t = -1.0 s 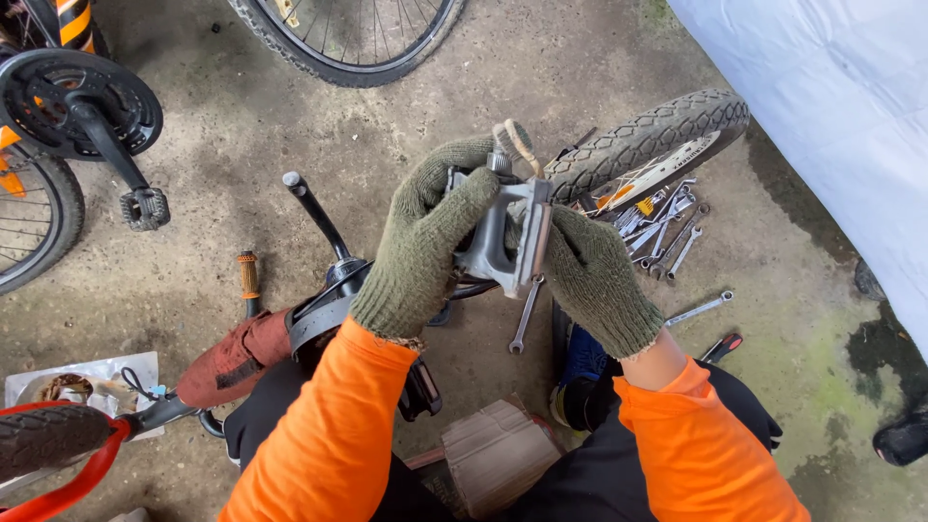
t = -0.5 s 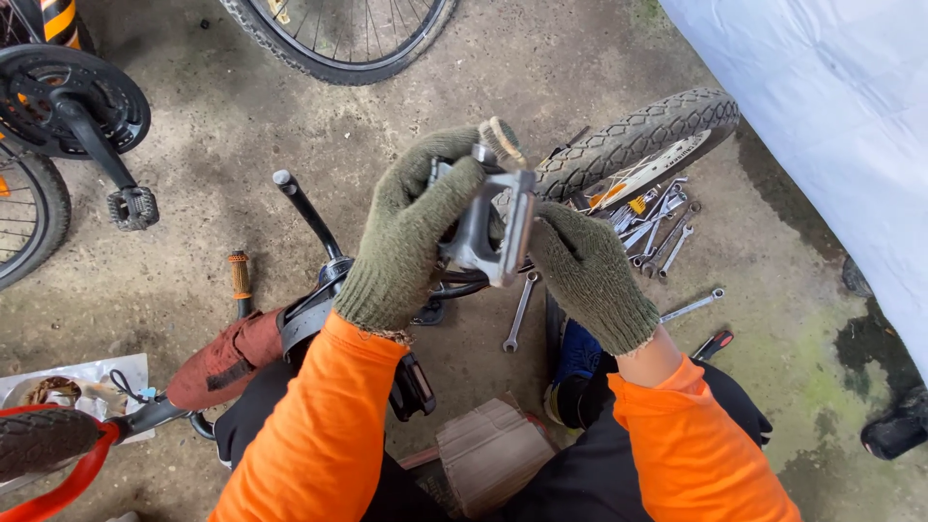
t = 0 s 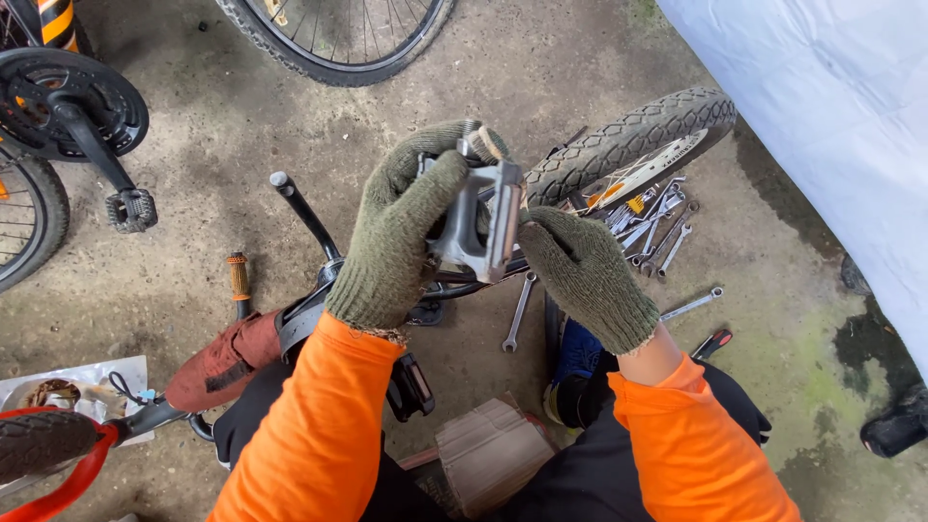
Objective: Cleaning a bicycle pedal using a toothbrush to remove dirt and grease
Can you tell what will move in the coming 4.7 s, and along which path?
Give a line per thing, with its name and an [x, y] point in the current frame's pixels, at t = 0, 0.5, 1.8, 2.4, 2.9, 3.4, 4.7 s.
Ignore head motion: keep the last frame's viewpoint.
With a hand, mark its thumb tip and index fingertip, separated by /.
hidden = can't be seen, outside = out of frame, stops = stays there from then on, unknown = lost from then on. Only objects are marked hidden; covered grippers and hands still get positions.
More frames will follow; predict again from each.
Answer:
silver metal bicycle pedal: [468, 213] [478, 221] [479, 223] [494, 231] [487, 236] [491, 228] [494, 230]
beige toothbrush: [502, 157] [514, 159] [525, 159] [522, 169] [513, 180] [510, 169] [507, 172]
left hand: [451, 169]/[471, 133] [467, 172]/[479, 138] [469, 174]/[479, 139] [484, 184]/[495, 155] [477, 179]/[491, 168] [472, 176]/[487, 154] [479, 174]/[480, 145]

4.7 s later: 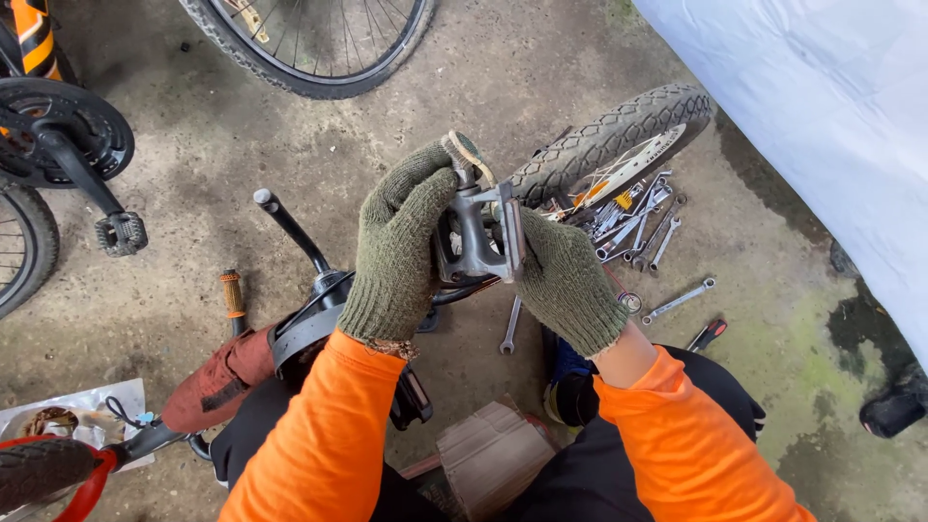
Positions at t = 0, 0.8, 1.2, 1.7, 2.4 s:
silver metal bicycle pedal: [474, 232] [464, 225] [461, 223] [456, 217] [457, 200]
beige toothbrush: [487, 174] [484, 166] [480, 165] [475, 158] hidden
left hand: [456, 178]/[457, 149] [430, 169]/[434, 134] [431, 171]/[433, 131] [424, 159]/[426, 124] [437, 160]/[420, 131]
right hand: [510, 250]/[497, 210] [508, 240]/[501, 216] [507, 240]/[501, 219] [506, 239]/[498, 220] [470, 278]/[469, 256]

